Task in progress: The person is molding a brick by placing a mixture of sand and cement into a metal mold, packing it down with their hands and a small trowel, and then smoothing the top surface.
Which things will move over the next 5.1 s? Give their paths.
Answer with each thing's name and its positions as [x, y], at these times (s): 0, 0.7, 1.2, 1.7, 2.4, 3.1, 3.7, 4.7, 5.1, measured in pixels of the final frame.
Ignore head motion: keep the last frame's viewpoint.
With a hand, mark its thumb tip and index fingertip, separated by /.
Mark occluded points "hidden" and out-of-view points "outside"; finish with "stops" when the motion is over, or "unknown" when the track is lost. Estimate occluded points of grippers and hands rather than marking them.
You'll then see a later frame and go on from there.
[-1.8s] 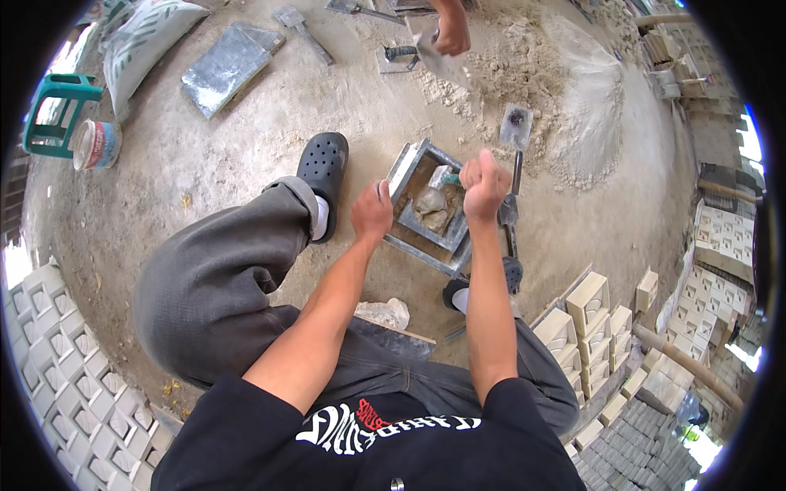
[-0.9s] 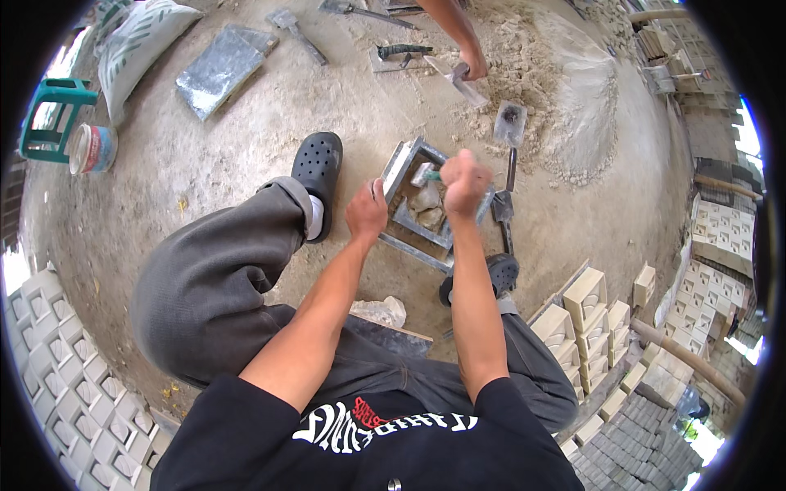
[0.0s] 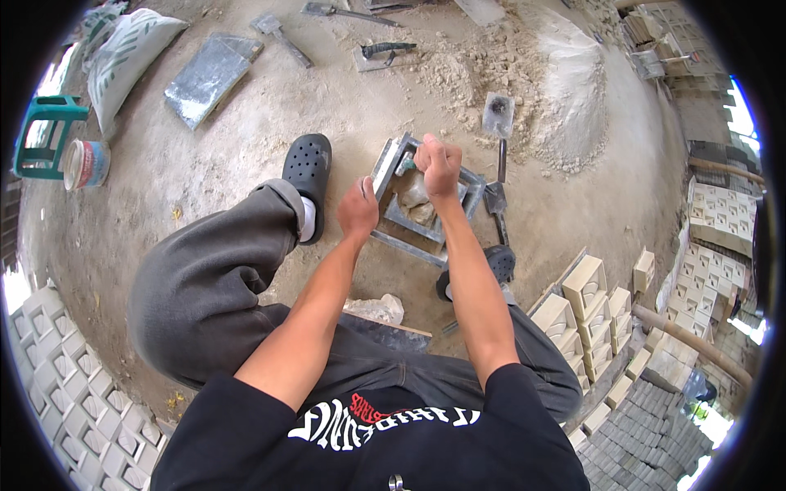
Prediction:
metal hand tamper with green shaft: [414, 162] [410, 176] [409, 183] [400, 200] [396, 225] [411, 242] [408, 236] [402, 229] [408, 239]
left hand: [367, 181]/[366, 185] [363, 180]/[363, 184] [362, 181]/[363, 189] [363, 178]/[364, 186] [363, 176]/[365, 184] [381, 175]/[369, 184] [379, 177]/[371, 186] [380, 189]/[372, 188] [380, 187]/[375, 187]
right hand: [432, 133]/[436, 165] [433, 154]/[433, 184] [439, 166]/[440, 199] [427, 177]/[426, 211] [398, 216]/[403, 232] [435, 230]/[424, 249] [420, 221]/[414, 246] [411, 214]/[410, 237] [414, 217]/[407, 244]

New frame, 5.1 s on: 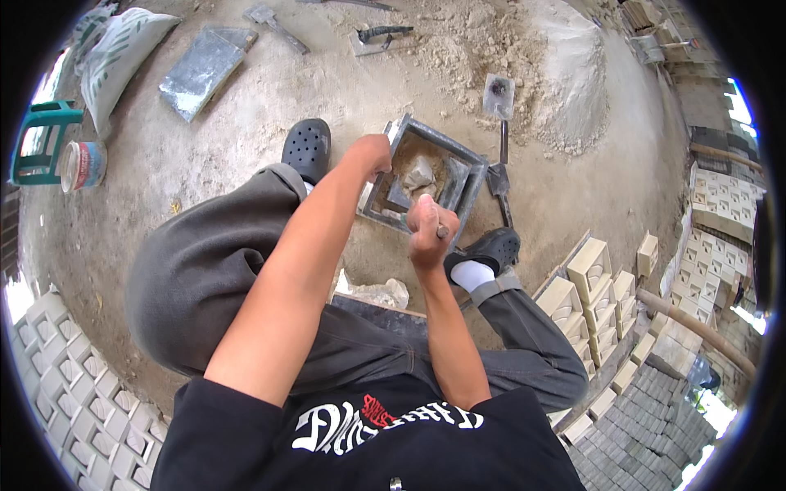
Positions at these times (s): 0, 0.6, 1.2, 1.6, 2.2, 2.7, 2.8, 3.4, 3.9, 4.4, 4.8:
metal hand tamper with green shaft: [415, 221] [414, 221] [394, 216] [404, 212] [402, 210] [401, 217] [402, 207] [389, 213] [402, 214] [444, 230] [430, 231]
right hand: [421, 198]/[414, 226] [412, 195]/[408, 221] [398, 206]/[399, 226] [408, 194]/[409, 216] [411, 185]/[406, 212] [409, 188]/[406, 219] [407, 186]/[403, 218] [390, 196]/[395, 215] [410, 197]/[414, 220] [468, 219]/[460, 246] [443, 213]/[436, 236]

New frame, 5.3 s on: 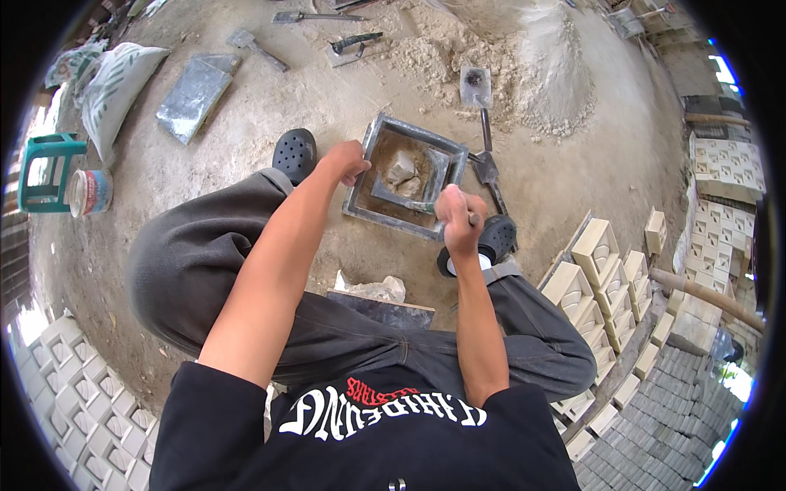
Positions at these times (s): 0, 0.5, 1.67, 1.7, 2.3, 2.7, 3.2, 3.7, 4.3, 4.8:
metal hand tamper with green shaft: [435, 210] [438, 226] [425, 221] [419, 220] [406, 214] [409, 211] [410, 210] [399, 206] [404, 210] [409, 214]
left hand: [367, 166]/[357, 170] [381, 199]/[358, 147] [364, 227]/[356, 161] [363, 227]/[357, 161] [359, 225]/[360, 159] stops
right hand: [453, 189]/[450, 218] [452, 205]/[448, 231] [441, 206]/[435, 230] [434, 204]/[431, 227] [420, 194]/[419, 215] [420, 185]/[417, 207] [420, 194]/[420, 215] [414, 186]/[414, 211] [413, 189]/[410, 209] [425, 192]/[422, 217]

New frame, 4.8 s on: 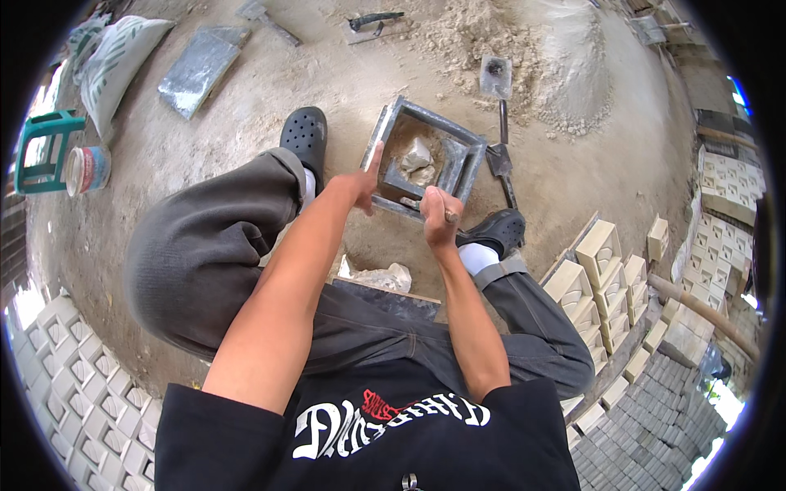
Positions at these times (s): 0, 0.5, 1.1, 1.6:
metal hand tamper with green shaft: [421, 206] [445, 212] [435, 210] [425, 206]
right hand: [439, 184]/[435, 209] [466, 194]/[457, 219] [449, 193]/[443, 211] [431, 187]/[427, 207]

